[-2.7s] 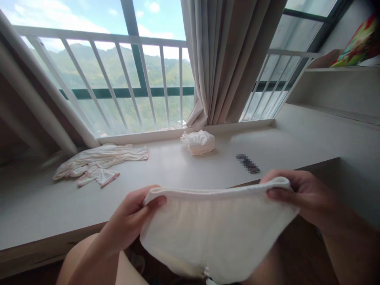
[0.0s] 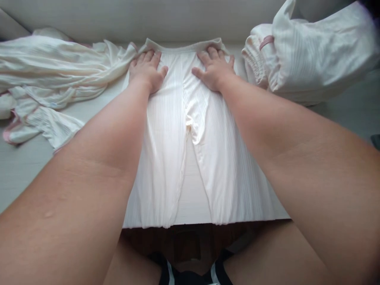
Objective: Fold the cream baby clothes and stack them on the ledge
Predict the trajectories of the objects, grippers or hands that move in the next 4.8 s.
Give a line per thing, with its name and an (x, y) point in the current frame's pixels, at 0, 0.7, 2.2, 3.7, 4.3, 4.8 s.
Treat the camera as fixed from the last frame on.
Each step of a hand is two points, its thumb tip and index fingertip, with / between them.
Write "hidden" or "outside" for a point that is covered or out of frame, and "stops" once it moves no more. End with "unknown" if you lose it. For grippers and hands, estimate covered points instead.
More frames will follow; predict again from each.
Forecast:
cream baby pants: (188, 123) (189, 110) (166, 176) (187, 152) (188, 159) (184, 163)
left hand: (168, 67)/(157, 59) (166, 52)/(158, 47) (71, 225)/(67, 229) (207, 239)/(220, 221) (189, 242)/(194, 222) (161, 257)/(165, 228)
right hand: (192, 70)/(201, 52) (197, 52)/(207, 47) (151, 249)/(159, 208) (312, 205)/(303, 203) (265, 199)/(270, 178) (287, 204)/(285, 201)

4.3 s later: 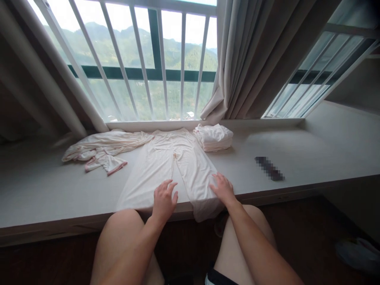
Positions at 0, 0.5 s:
left hand: (176, 192)/(177, 185) (163, 206)/(164, 201)
right hand: (212, 183)/(213, 175) (225, 188)/(227, 189)

